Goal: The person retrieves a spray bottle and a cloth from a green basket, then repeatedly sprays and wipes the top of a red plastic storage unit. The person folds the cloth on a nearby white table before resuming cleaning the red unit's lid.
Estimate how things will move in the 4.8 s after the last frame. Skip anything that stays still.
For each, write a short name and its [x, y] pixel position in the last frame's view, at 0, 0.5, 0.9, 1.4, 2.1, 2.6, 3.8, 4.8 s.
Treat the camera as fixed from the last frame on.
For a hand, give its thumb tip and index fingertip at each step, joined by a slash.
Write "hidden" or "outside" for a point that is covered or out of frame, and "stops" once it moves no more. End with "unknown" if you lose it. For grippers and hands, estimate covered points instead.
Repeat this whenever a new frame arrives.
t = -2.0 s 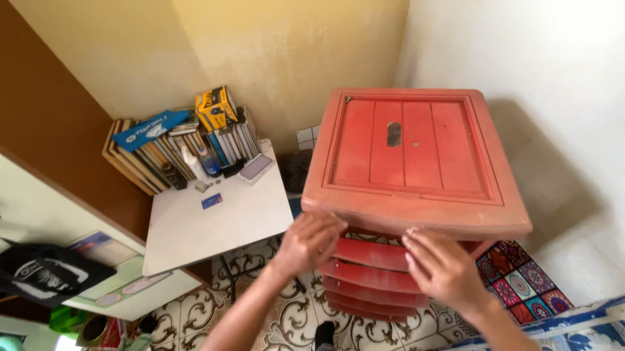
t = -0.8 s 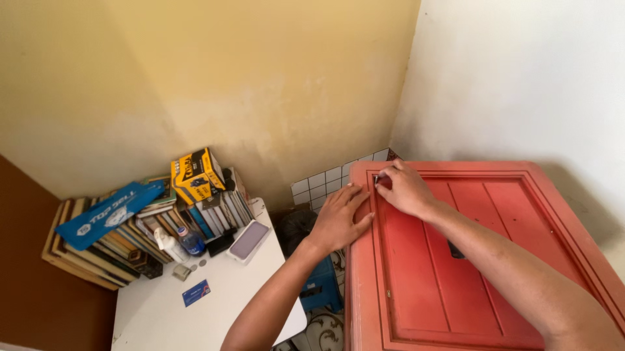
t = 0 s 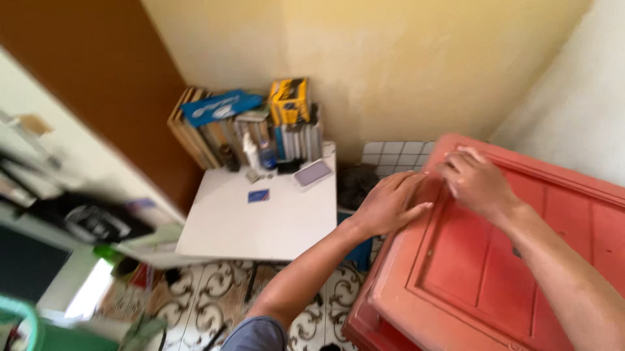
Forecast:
green and white striped cloth: [144, 332] [144, 332] [144, 332] [144, 332] [144, 332] outside [211, 348] outside
thin dark pen: [381, 197] [273, 254] outside outside outside outside hidden hidden
left hand: [429, 207]/[424, 173] [268, 269]/[251, 250] outside outside outside outside [190, 334]/[216, 325] [355, 330]/[377, 327]
right hand: [451, 178]/[441, 169] [280, 267]/[265, 256] outside outside outside outside/[165, 346] outside outside

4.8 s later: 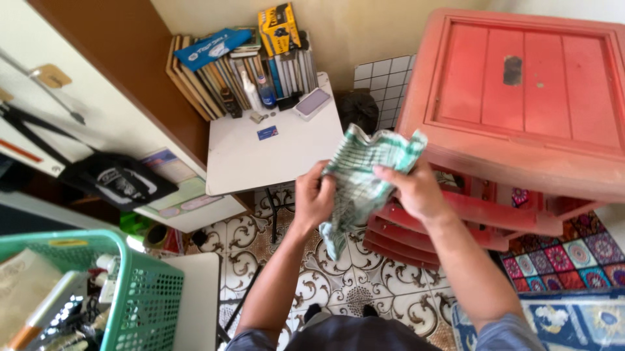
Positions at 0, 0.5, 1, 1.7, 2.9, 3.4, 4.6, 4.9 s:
green and white striped cloth: [363, 180] [359, 176] [331, 173] [351, 223] [301, 150] [279, 91] [292, 127] [291, 129]
left hand: [328, 174]/[342, 169] [342, 171]/[340, 147] [325, 189]/[359, 207] [344, 232]/[340, 185] [292, 151]/[292, 140] [267, 124]/[267, 122] [289, 147]/[281, 139] [284, 162]/[280, 161]
right hand: [374, 171]/[372, 160] [350, 146]/[352, 146] [350, 161]/[343, 160] [356, 171]/[351, 170] [306, 116]/[304, 117] [301, 108]/[299, 106] [312, 132]/[327, 136] [307, 156]/[314, 158]

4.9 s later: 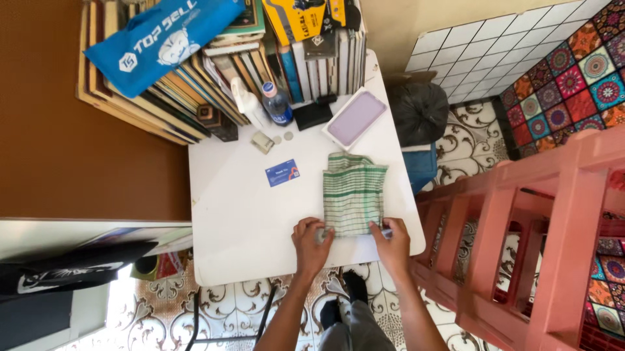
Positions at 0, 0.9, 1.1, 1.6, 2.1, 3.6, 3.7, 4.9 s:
green and white striped cloth: [353, 195] [349, 224] [347, 221] [346, 209] [345, 209] [330, 248] [331, 248] [336, 327]
left hand: [332, 232]/[323, 228] [326, 229]/[324, 228] [322, 227]/[318, 212] [352, 224]/[349, 200] [350, 238]/[326, 203] [305, 239]/[328, 229] [299, 237]/[329, 230] [279, 312]/[313, 286]
right hand: [371, 225]/[379, 222] [361, 207]/[374, 215] [370, 200]/[377, 200] [354, 204]/[367, 182] [343, 237]/[348, 202] [356, 258]/[327, 247] [358, 261]/[327, 250] outside/[415, 348]

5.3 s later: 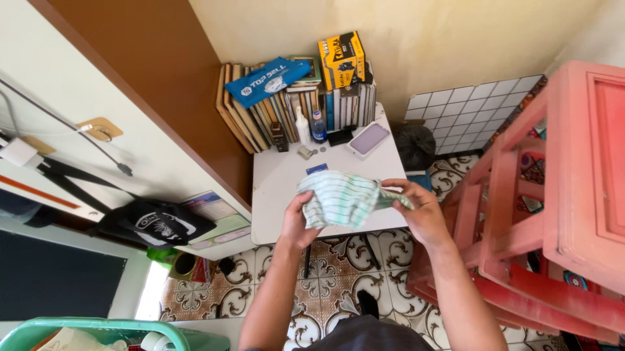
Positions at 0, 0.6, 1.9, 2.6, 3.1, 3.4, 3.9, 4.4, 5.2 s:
green and white striped cloth: [342, 198] [381, 233] [408, 243] [399, 235] [412, 237] [414, 236] [420, 256] [374, 269] outside
left hand: [312, 191]/[331, 187] [348, 227]/[362, 220] [400, 232]/[411, 233] [384, 220]/[396, 219] [394, 223]/[407, 223] [398, 227]/[410, 225] [387, 233]/[379, 200] [341, 274]/[340, 270] outside
right hand: [390, 206]/[389, 201] [414, 225]/[401, 210] [412, 272]/[405, 262] [407, 289]/[407, 264] [419, 270]/[425, 276] [409, 290]/[429, 277] [440, 276]/[429, 258] [395, 249]/[390, 246] outside

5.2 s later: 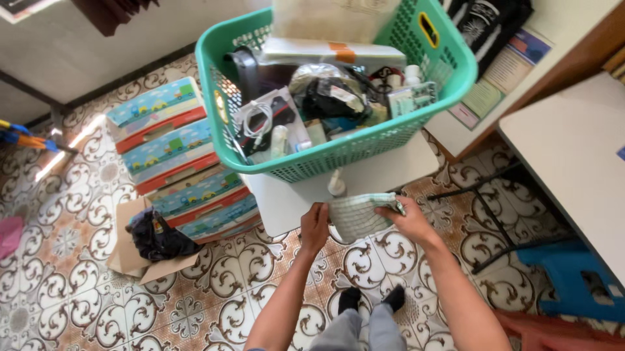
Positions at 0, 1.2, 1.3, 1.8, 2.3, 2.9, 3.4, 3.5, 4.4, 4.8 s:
green and white striped cloth: [361, 215] [601, 350] outside hidden outside outside outside outside outside outside
dark spray bottle with white trigger: [336, 183] [439, 262] [502, 303] outside outside outside outside outside outside outside
left hand: [326, 205]/[329, 209] [438, 277]/[456, 250] [494, 316]/[536, 301] outside outside outside outside outside outside outside
right hand: [377, 212]/[375, 203] outside outside unknown

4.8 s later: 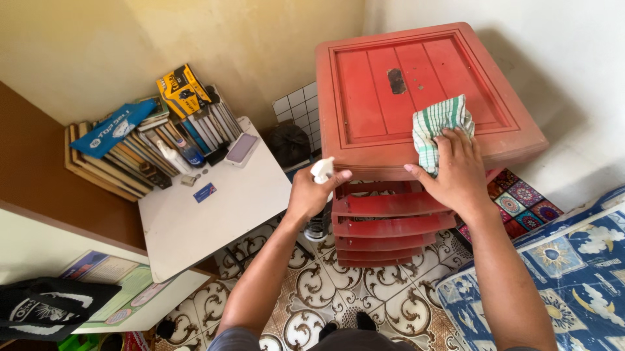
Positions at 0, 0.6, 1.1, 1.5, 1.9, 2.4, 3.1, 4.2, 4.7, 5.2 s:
green and white striped cloth: [441, 128] [441, 127] [441, 127] [439, 127] [439, 127] [431, 138] [361, 142] [343, 62] [344, 84] [353, 134]
dark spray bottle with white trigger: [319, 201] [322, 204] [323, 198] [315, 191] [313, 193] [314, 201] [297, 170] [306, 120] [307, 124] [303, 129]
left hand: [348, 174]/[336, 176] [349, 172]/[342, 176] [354, 173]/[331, 180] [348, 173]/[338, 152] [348, 170]/[332, 167] [347, 173]/[328, 170] [320, 147]/[314, 151] [323, 121]/[319, 102] [325, 125]/[322, 108] [322, 125]/[314, 125]
right hand: [409, 168]/[441, 134] [409, 168]/[439, 136] [409, 168]/[436, 137] [410, 169]/[435, 136] [410, 170]/[433, 137] [426, 156]/[434, 130] [345, 168]/[353, 135] [329, 64]/[342, 52] [333, 92]/[341, 76] [349, 144]/[348, 126]

